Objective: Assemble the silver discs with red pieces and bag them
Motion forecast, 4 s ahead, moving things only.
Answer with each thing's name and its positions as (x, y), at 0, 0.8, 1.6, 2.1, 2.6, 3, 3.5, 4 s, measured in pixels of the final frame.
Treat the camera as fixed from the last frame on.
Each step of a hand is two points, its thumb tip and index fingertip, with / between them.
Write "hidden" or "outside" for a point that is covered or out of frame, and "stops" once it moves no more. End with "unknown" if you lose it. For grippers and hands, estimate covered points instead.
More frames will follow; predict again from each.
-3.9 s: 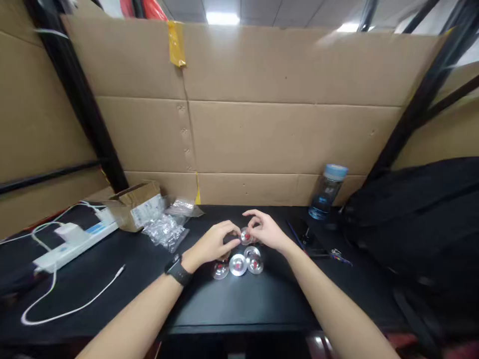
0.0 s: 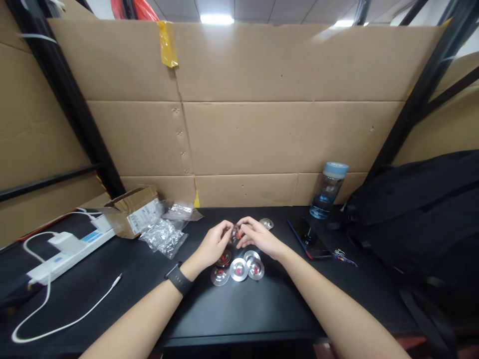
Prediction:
silver disc: (236, 235) (239, 235) (268, 217) (267, 223) stops
silver disc: (263, 241) (263, 241) (263, 241) (263, 241) (263, 240) (262, 239) (238, 239) (238, 244)
left hand: (233, 230)/(234, 235) (233, 228)/(232, 235) (225, 230)/(224, 235) (221, 248)/(230, 248) (229, 243)/(227, 248) (221, 230)/(220, 233) (239, 238)/(240, 242) (240, 244)/(239, 244)
right hand: (241, 226)/(239, 226) (233, 247)/(234, 230) (264, 223)/(264, 212) (265, 228)/(263, 221) (265, 237)/(259, 231) (268, 242)/(264, 242) (241, 237)/(242, 237) (241, 238)/(240, 238)

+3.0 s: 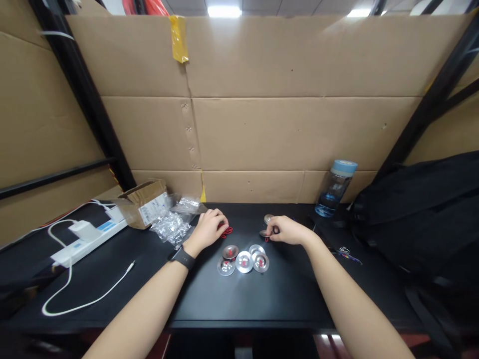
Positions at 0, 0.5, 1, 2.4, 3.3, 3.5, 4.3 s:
silver disc: (266, 234) (244, 233) (244, 237) (271, 217) stops
silver disc: (230, 252) (230, 252) (230, 252) (230, 252) (232, 252) (232, 247) (241, 227)
left hand: (227, 224)/(226, 227) (245, 232)/(246, 236) (246, 237)/(245, 238) (224, 225)/(224, 227) (232, 252)/(233, 253) (232, 247)/(232, 250) (242, 225)/(240, 230)
right hand: (273, 238)/(269, 237) (248, 231)/(248, 231) (247, 232)/(246, 231) (266, 221)/(266, 212) (268, 223)/(266, 217) (268, 220)/(265, 214) (241, 241)/(239, 223)

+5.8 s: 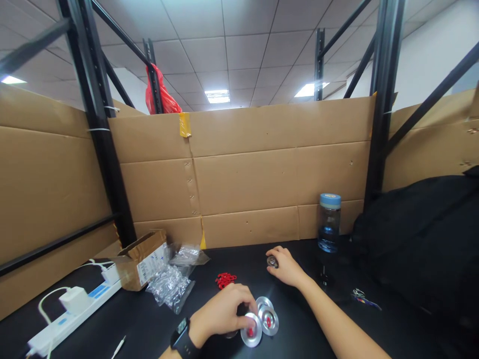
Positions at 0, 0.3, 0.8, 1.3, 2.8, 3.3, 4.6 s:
silver disc: (251, 329) (249, 334) (250, 321) (246, 295) (247, 277) (248, 277) (273, 262)
left hand: (257, 329)/(258, 318) (260, 344)/(256, 325) (253, 333)/(254, 324) (245, 289)/(248, 293) (238, 280)/(243, 281) (236, 277)/(239, 281) (275, 356)/(280, 317)
right hand: (271, 269)/(266, 256) (270, 270)/(265, 257) (269, 273)/(264, 258) (260, 278)/(251, 265) (247, 290)/(240, 270) (250, 287)/(239, 271) (273, 263)/(272, 254)

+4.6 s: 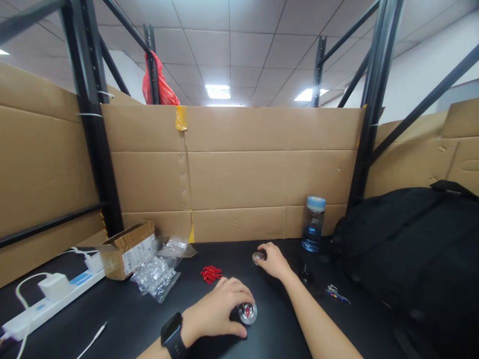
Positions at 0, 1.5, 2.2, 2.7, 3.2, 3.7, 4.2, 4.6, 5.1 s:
silver disc: (248, 312) (233, 269) (232, 264) (229, 267) (230, 274) (230, 279) stops
left hand: (250, 341)/(258, 307) (231, 271)/(230, 269) (229, 268)/(230, 270) (226, 264)/(226, 271) (228, 272)/(232, 271) (224, 277)/(228, 280) stops
right hand: (258, 259)/(258, 250) (225, 281)/(229, 265) (229, 270)/(232, 261) (229, 275)/(229, 275) (231, 278)/(232, 285) (232, 285)/(235, 291) (232, 285)/(233, 291) (233, 282)/(231, 287) (230, 294)/(230, 276)

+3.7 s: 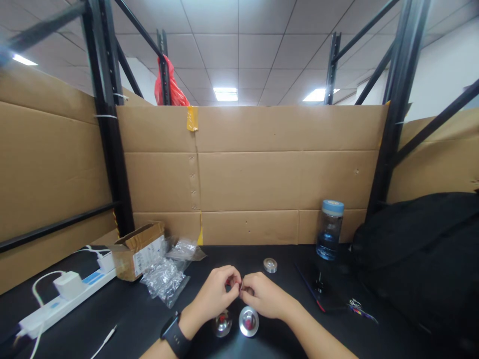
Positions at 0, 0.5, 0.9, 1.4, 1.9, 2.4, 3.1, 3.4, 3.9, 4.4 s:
silver disc: (241, 287) (241, 285) (241, 287) (243, 286) (243, 280) (243, 276) (269, 261) (271, 264) (270, 263) hidden
left hand: (236, 285)/(240, 288) (235, 283)/(240, 286) (235, 286)/(239, 288) (238, 284)/(241, 289) (239, 278)/(242, 281) (238, 274)/(243, 278) (223, 280)/(228, 281) (240, 304)/(243, 301) (249, 323)/(251, 325) (244, 292)/(246, 297)
right hand: (244, 294)/(247, 302) (243, 294)/(245, 300) (245, 291)/(242, 297) (242, 304)/(241, 284) (238, 297)/(242, 274) (238, 293)/(245, 271) (269, 265)/(268, 258) (271, 270)/(269, 264) (270, 266)/(270, 258) (257, 276)/(249, 269)

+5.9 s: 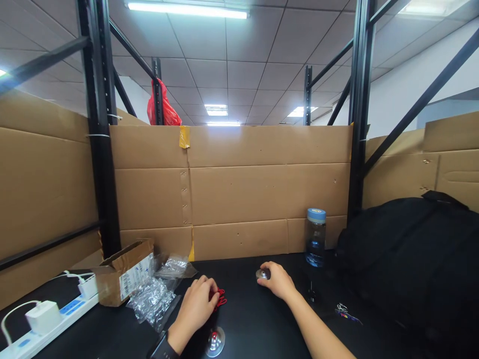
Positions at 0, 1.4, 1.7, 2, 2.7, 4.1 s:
silver disc: (215, 342) (232, 309) (237, 307) (239, 304) (239, 279) (234, 296)
left hand: (215, 293)/(216, 294) (231, 303)/(235, 304) (233, 300)/(236, 302) (233, 301)/(237, 303) (228, 288)/(229, 293) (228, 303)/(232, 303)
right hand: (261, 282)/(261, 269) (233, 320)/(233, 304) (232, 327)/(235, 303) (231, 322)/(236, 309) (237, 288)/(240, 278) (234, 303)/(230, 294)

